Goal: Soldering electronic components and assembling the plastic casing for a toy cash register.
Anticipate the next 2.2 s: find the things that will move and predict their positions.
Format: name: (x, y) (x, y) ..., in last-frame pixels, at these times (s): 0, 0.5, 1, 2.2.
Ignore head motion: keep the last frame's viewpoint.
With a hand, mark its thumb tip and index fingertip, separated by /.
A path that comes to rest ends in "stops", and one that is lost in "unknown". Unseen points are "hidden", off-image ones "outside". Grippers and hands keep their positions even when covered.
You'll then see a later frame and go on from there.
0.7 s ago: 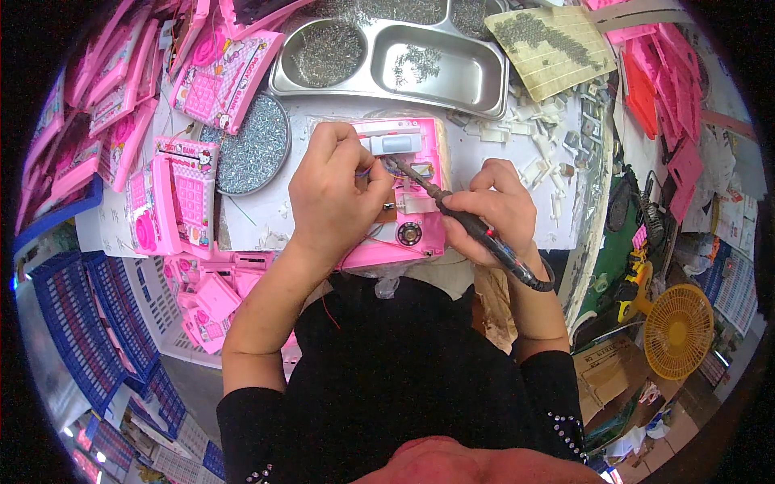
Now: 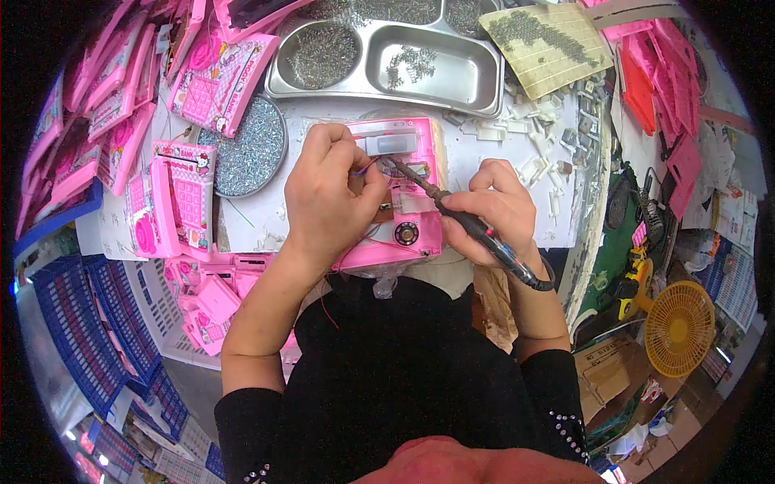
black soldering iron: (473, 225) (520, 230) (535, 238) (524, 242)
left hand: (369, 168)/(360, 163) (399, 201)/(398, 193) (409, 202)/(408, 193) (389, 187)/(380, 183)
right hand: (443, 216)/(449, 200) (496, 228)/(511, 208) (513, 232)/(531, 214) (500, 236)/(518, 217)

